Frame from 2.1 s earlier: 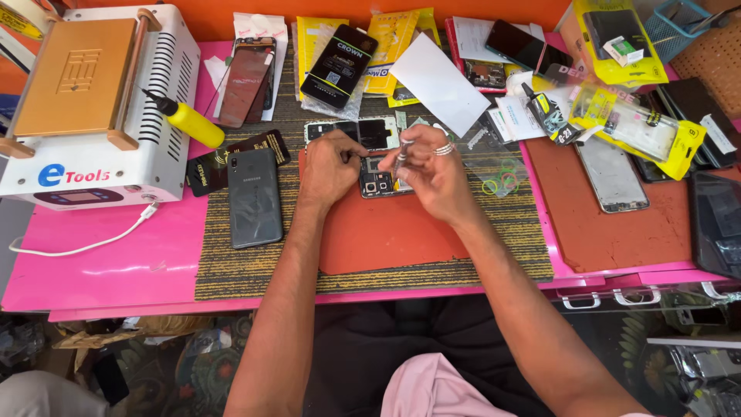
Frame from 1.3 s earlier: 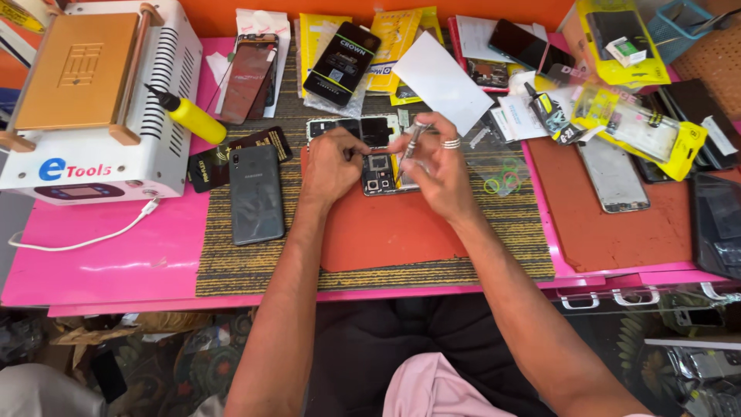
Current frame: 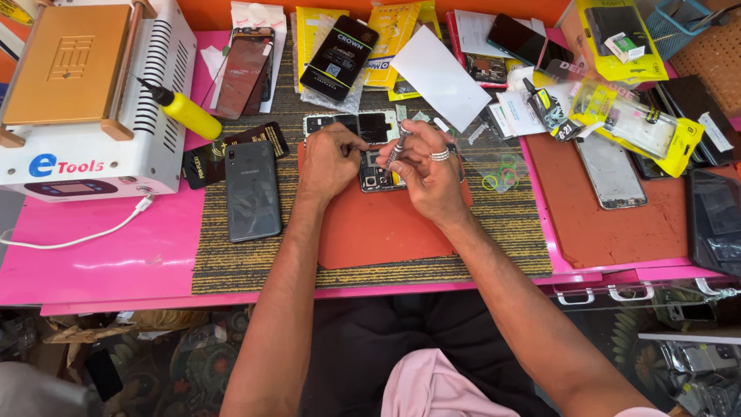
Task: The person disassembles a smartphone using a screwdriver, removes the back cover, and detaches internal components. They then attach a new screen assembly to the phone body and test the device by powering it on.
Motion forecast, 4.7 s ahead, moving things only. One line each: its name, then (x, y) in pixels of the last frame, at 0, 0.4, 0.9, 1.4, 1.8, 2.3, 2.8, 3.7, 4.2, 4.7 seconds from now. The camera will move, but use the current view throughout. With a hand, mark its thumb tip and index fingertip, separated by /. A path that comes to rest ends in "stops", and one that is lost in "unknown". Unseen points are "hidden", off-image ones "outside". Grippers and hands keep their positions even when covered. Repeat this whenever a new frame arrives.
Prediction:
silver precision screwdriver: (396, 151) (387, 155) (374, 163) (374, 155) (373, 152) (372, 156) (372, 154) (378, 145) (375, 148) (377, 142)
right hand: (395, 162)/(406, 123) (381, 168)/(396, 131) (365, 178)/(376, 140) (368, 164)/(375, 123) (362, 172)/(370, 129) (362, 181)/(376, 130) (369, 172)/(379, 129) (367, 163)/(383, 121) (368, 159)/(375, 120) (371, 158)/(382, 119)

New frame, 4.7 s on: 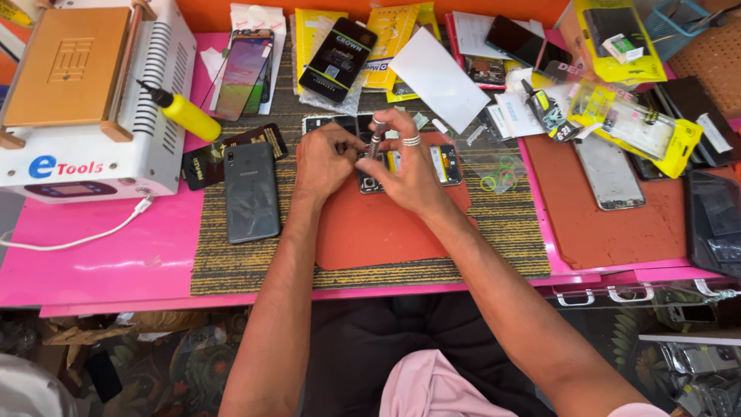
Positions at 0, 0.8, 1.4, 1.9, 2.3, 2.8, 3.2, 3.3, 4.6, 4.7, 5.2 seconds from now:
silver precision screwdriver: (375, 141) (375, 142) (364, 150) (363, 142) (365, 124) (383, 116) (363, 143) (359, 146) (362, 151) hidden hidden
right hand: (369, 158)/(380, 119) (368, 152)/(378, 110) (368, 152)/(365, 140) (356, 146)/(366, 132) (360, 141)/(355, 110) (374, 125)/(381, 95) (360, 156)/(358, 134) (357, 163)/(354, 142) (358, 152)/(359, 149) (360, 153)/(380, 143) (368, 156)/(366, 146)

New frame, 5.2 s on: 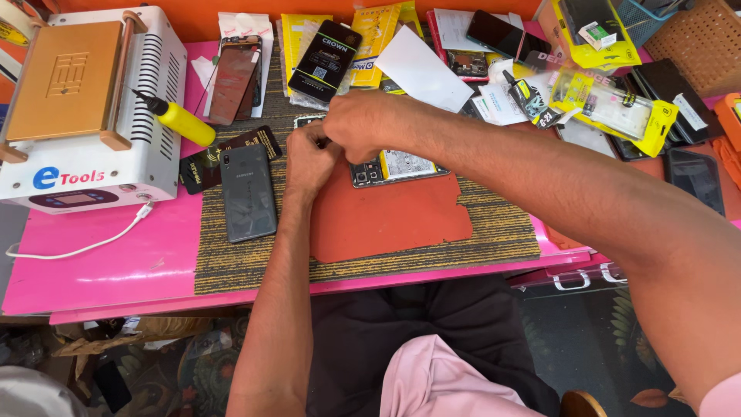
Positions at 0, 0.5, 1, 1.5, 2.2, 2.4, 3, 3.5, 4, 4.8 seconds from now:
silver precision screwdriver: hidden hidden (360, 137) (409, 106) (420, 117) stops
left hand: (338, 140)/(341, 133) (334, 144)/(345, 136) (337, 147)/(349, 139) (345, 161)/(357, 151) (358, 172)/(354, 167) (360, 173)/(353, 162) (354, 172)/(346, 170) (353, 132)/(341, 129) (357, 166)/(385, 165) (348, 166)/(377, 162)
right hand: (359, 150)/(357, 140) (356, 164)/(362, 133) (361, 137)/(374, 126) (414, 106)/(416, 106) (428, 117)/(429, 120) stops

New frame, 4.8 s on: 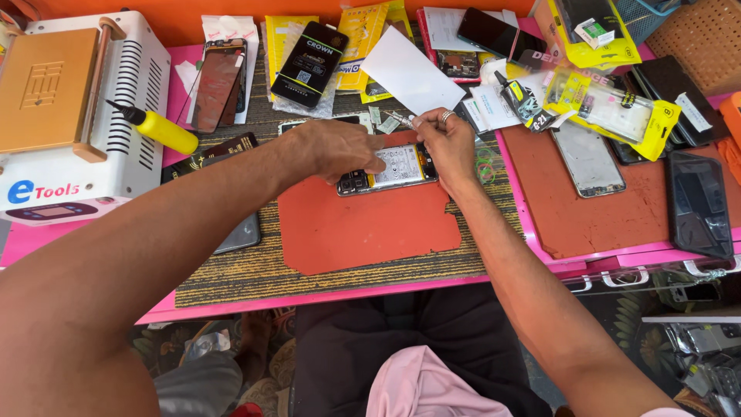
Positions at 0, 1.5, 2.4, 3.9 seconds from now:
left hand: (330, 177)/(360, 172) (318, 247)/(315, 247) (328, 169)/(314, 172) (333, 186)/(366, 169)

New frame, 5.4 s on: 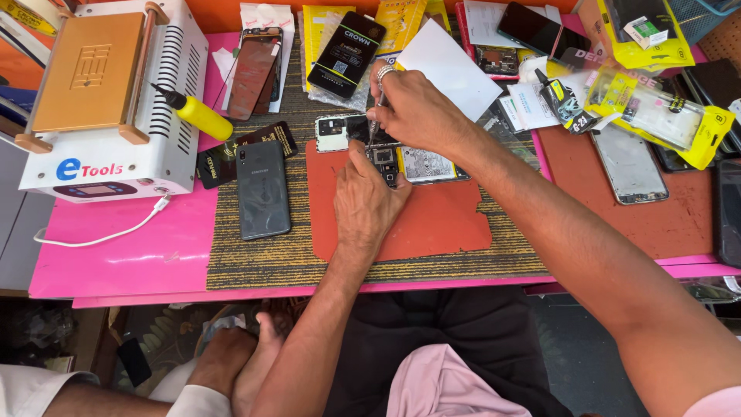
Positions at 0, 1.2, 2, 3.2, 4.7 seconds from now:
silver precision screwdriver: (379, 110) (380, 114) (377, 125) (383, 121) (385, 108)
left hand: (399, 178)/(354, 144) (385, 183)/(349, 142) (383, 184)/(349, 146) (392, 182)/(350, 143) (402, 173)/(345, 130)
right hand: (371, 113)/(380, 93) (373, 128)/(379, 107) (369, 145)/(374, 123) (384, 132)/(384, 116) (375, 116)/(378, 83)

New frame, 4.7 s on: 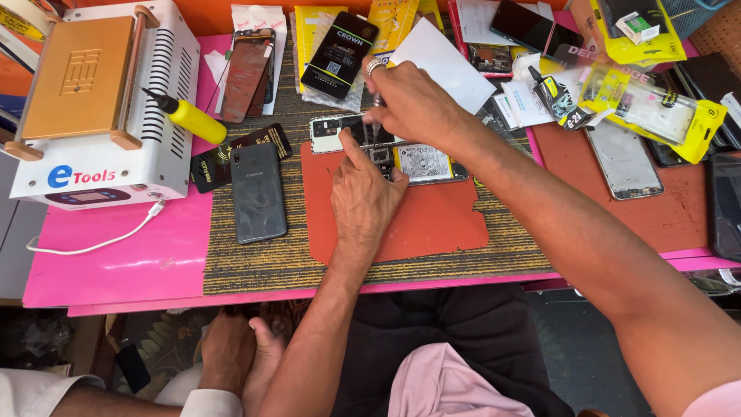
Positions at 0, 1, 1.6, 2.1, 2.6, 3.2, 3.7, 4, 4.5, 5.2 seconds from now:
silver precision screwdriver: (377, 108) (379, 107) (412, 154) (411, 164) (410, 162) (430, 199) (435, 186) (409, 108) (386, 113) (360, 120)
left hand: (397, 172)/(338, 130) (390, 183)/(335, 138) (379, 187)/(337, 133) (378, 193)/(338, 117) (380, 189)/(345, 119) (382, 192)/(349, 123) (388, 189)/(350, 126) (388, 189)/(354, 129) (388, 191)/(350, 129) (388, 190)/(344, 126)
right hand: (368, 116)/(370, 82) (377, 113)/(378, 96) (407, 176)/(415, 162) (397, 189)/(402, 162) (396, 187)/(407, 171) (402, 169)/(404, 168) (415, 151)/(413, 148) (403, 106)/(417, 72) (378, 112)/(389, 86) (355, 138)/(338, 103)

